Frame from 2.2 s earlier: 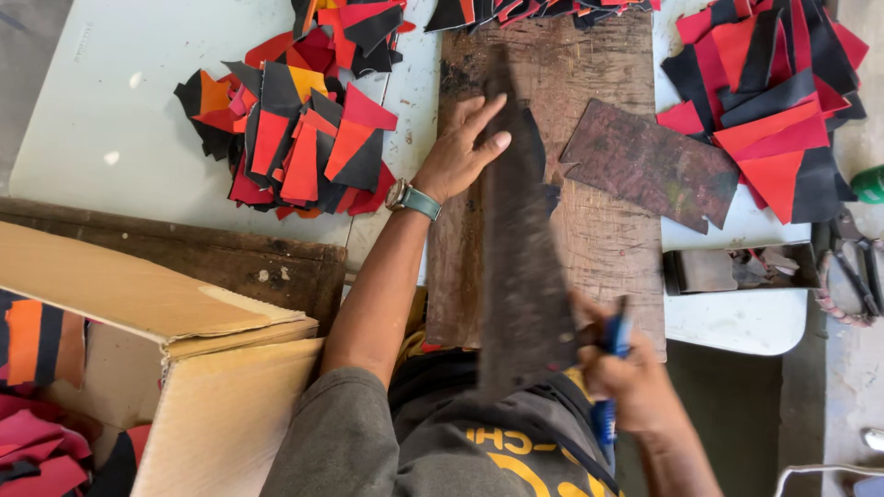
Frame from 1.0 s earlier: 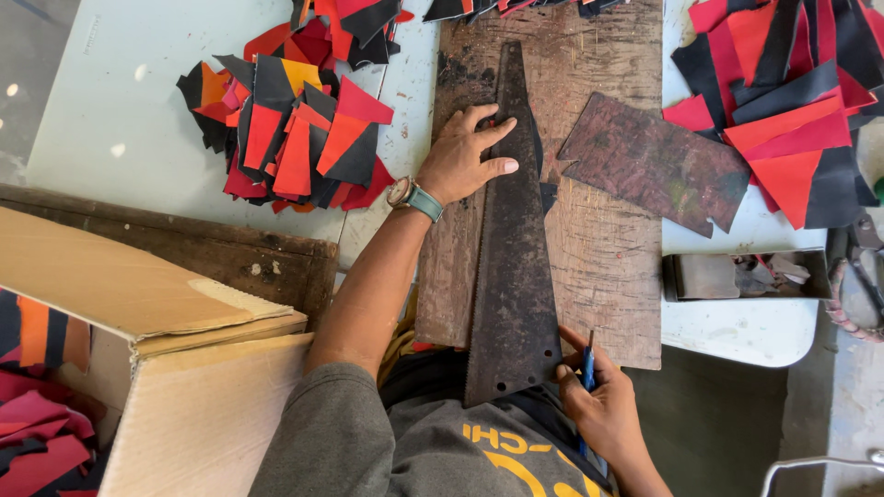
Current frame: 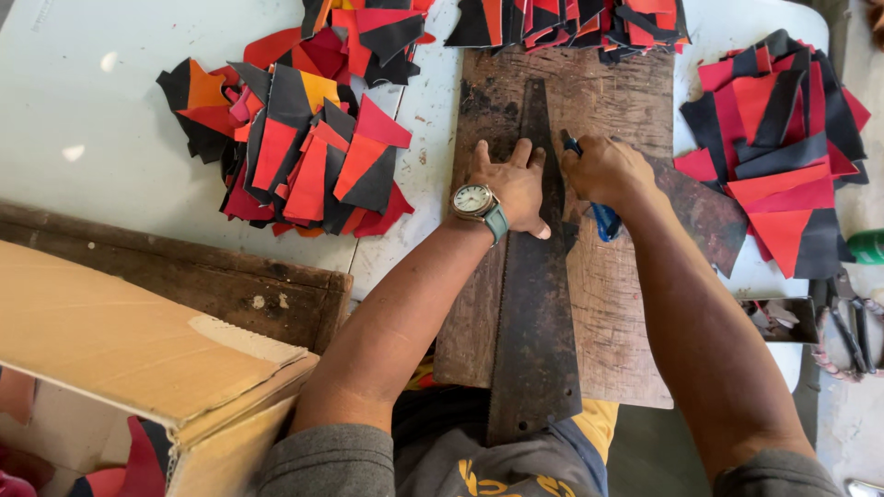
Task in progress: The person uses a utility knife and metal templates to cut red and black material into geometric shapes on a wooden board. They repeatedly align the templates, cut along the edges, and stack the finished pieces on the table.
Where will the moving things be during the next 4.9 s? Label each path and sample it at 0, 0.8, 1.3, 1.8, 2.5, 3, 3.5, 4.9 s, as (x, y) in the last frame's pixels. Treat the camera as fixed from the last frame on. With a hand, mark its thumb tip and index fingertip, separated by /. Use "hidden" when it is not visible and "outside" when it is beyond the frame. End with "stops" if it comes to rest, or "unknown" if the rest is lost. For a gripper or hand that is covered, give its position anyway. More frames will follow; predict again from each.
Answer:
dark metal saw blade: (536, 283) (536, 283) (536, 283) (536, 283) (536, 283) (536, 283) (536, 283) (537, 248)
blue utility knife: (593, 191) (597, 259) (626, 290) (584, 192) (615, 335) (586, 184) (599, 326) (598, 349)
left hand: (544, 240)/(535, 147) (546, 245)/(535, 154) (542, 233)/(534, 143) (538, 241)/(536, 149) (539, 229)/(535, 135) (541, 237)/(536, 143) (539, 234)/(536, 142) (464, 109)/(461, 104)
right hand: (568, 154)/(582, 158) (567, 222)/(584, 227) (596, 247)/(613, 251) (559, 159)/(577, 168) (583, 282)/(598, 286) (560, 153)/(577, 157) (571, 284)/(588, 288) (561, 330)/(587, 307)

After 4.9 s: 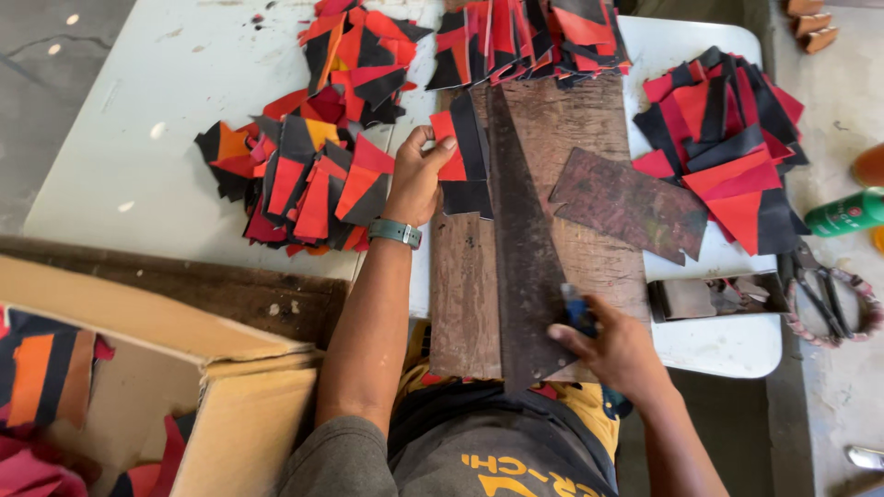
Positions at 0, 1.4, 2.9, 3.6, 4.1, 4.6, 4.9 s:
blue utility knife: (591, 345) (565, 363) stops
notched rectangular metal template: (628, 204) (628, 204) (628, 204) (628, 204) (628, 204) (597, 190) (574, 195)
large scissors with wrapped handles: (809, 268) (817, 288) (668, 227) (846, 313) stops
black patchwork piece with red rectangle: (461, 156) (589, 229) (617, 257) (560, 235) (529, 187) (507, 170) (521, 154)
left hand: (451, 141)/(449, 138) (606, 207)/(600, 192) (640, 216)/(626, 196) (553, 205)/(556, 198) (526, 176)/(534, 178) (498, 150)/(510, 150) (513, 161)/(526, 159)
right hand: (556, 331)/(581, 309) (811, 326)/(833, 309) (603, 272)/(594, 260) (836, 357)/(873, 333) (627, 237)/(657, 168) (640, 183)/(637, 179) (597, 179)/(597, 171)

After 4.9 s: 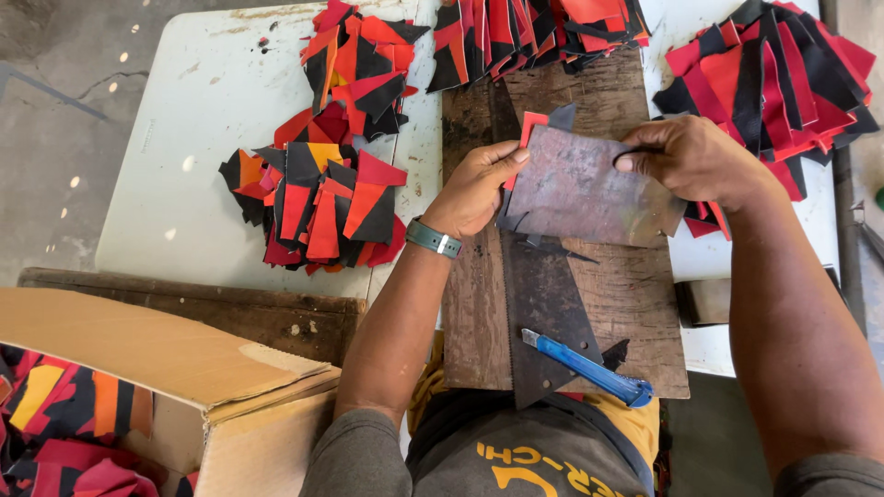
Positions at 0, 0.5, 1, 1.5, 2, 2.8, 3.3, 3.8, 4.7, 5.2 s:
notched rectangular metal template: (591, 186) (559, 211) (558, 236) stops
black patchwork piece with red rectangle: (533, 145) (447, 130) (562, 173) (564, 189) (597, 175) (579, 182) (568, 148) (569, 166) (565, 188) (553, 176)
red, crimson and black patchwork piece: (797, 181) (797, 181) (797, 181) (685, 199) (673, 179) (618, 193) (632, 152) (657, 201) (625, 191) (607, 192)
left hand: (525, 154)/(541, 149) (439, 133)/(443, 135) (547, 163)/(562, 161) (557, 179)/(570, 175) (586, 167)/(604, 156) (575, 169)/(593, 156) (559, 142)/(571, 128) (555, 155)/(570, 140) (554, 178)/(568, 157) (575, 201)/(565, 172)
right hand: (619, 165)/(620, 154) (565, 211)/(569, 158) (703, 201)/(724, 171) (712, 199)/(733, 188) (708, 171)/(719, 153) (653, 176)/(654, 165) (621, 195)/(623, 185) (705, 157)/(708, 156) (658, 170)/(670, 152) (617, 204)/(616, 176)

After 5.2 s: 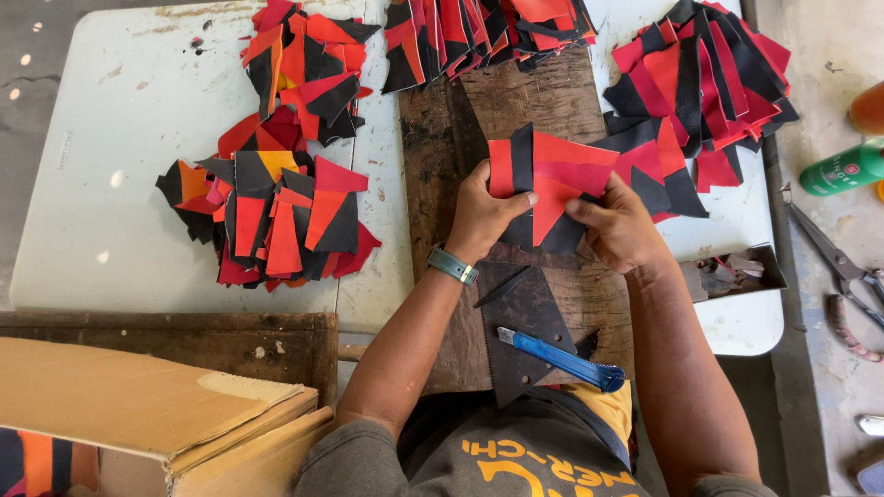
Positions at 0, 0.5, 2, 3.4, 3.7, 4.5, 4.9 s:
black patchwork piece with red rectangle: (512, 173) (530, 180) outside hidden hidden hidden hidden
red, crimson and black patchwork piece: (568, 186) (560, 165) (535, 11) hidden hidden hidden hidden
pink, orange and black patchwork piece: (334, 204) (334, 204) (334, 204) (328, 191) (329, 180) (500, 217) (448, 210)
left hand: (535, 196)/(523, 168) (534, 173)/(537, 161) outside (348, 211)/(313, 186) (362, 191)/(346, 182) (486, 215)/(479, 196) (461, 184)/(473, 172)
right hand: (575, 197)/(572, 169) (565, 180)/(578, 140) (589, 110)/(614, 57) (538, 251)/(535, 220) (519, 236)/(522, 202) (546, 197)/(529, 136) (517, 185)/(523, 116)

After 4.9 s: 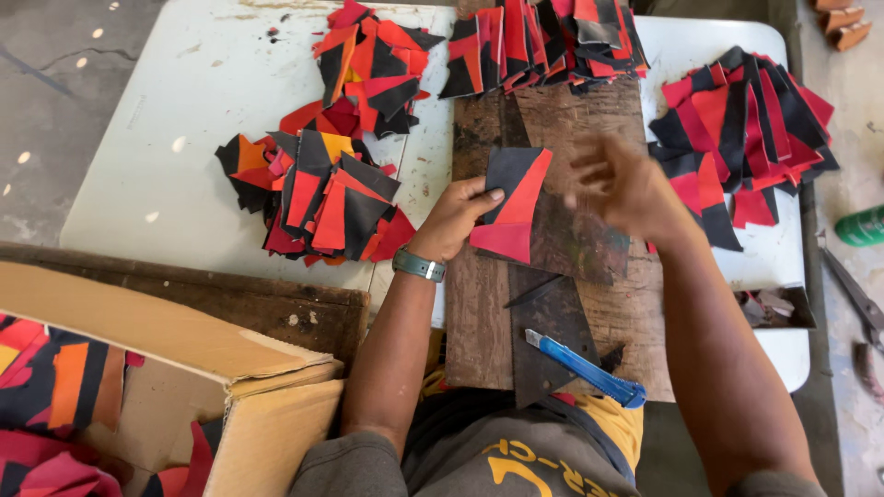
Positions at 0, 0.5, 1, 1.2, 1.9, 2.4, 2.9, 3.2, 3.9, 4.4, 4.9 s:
notched rectangular metal template: (566, 239) (558, 231) (609, 179) (603, 213) (604, 241) (595, 259) (603, 258) (607, 259) stops
pink, orange and black patchwork piece: (511, 203) (484, 188) (465, 181) (526, 191) (484, 148) (400, 83) stops
black patchwork piece with red wedges: (354, 207) (354, 207) (354, 207) (354, 207) (354, 207) (354, 207) (411, 168) (449, 126) (429, 177) (532, 170) (554, 214)
black, crimson and orange striped patchwork piece: hidden hidden hidden hidden hidden hidden hidden (508, 145) (455, 202) (513, 143) (492, 168)
left hand: (503, 194)/(516, 185) (466, 173)/(483, 167) (455, 168)/(469, 164) (519, 185)/(534, 181) (476, 132)/(481, 126) (355, 200)/(358, 157) (413, 130)/(403, 118) (417, 97)/(416, 68) (423, 134)/(413, 127) (496, 205)/(482, 180) (498, 194)/(485, 159)
right hand: (560, 201)/(574, 138) (565, 265)/(573, 190) (649, 177)/(652, 146) (627, 199)/(620, 173) (631, 226)/(621, 198) (604, 240)/(600, 208) (607, 237)/(610, 206) (605, 235)/(609, 207) (589, 226)/(604, 191) (556, 178)/(565, 166) (571, 220)/(569, 211)

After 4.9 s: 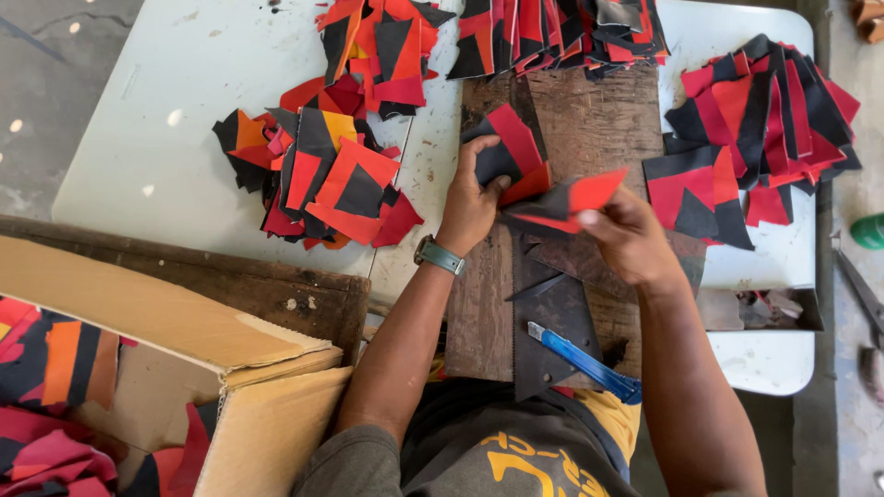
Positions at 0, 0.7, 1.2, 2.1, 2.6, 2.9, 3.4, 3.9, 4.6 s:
notched rectangular metal template: (608, 260) (608, 260) (608, 260) (608, 260) (611, 249) (626, 232) (638, 222) (622, 200) (633, 187)
black patchwork piece with red wedges: (564, 204) (568, 220) (564, 197) (585, 220) (507, 170) (532, 189) (547, 180) (537, 140) (526, 172)
black, crimson and orange striped patchwork piece: (507, 155) (462, 138) (481, 170) stops
left hand: (505, 180)/(493, 143) (452, 150)/(411, 91) (520, 173)/(507, 146) (556, 238)/(547, 225) (487, 166)/(495, 156) (512, 177)/(525, 174) (532, 186)/(541, 174) (527, 184)/(530, 172) (556, 199)/(556, 176)
right hand: (579, 211)/(578, 201) (587, 214)/(589, 201) (585, 198)/(588, 185) (594, 215)/(585, 170) (609, 235)/(619, 210) (630, 205)/(631, 191) (656, 197)/(658, 186) (633, 234)/(640, 206) (639, 223)/(649, 202)

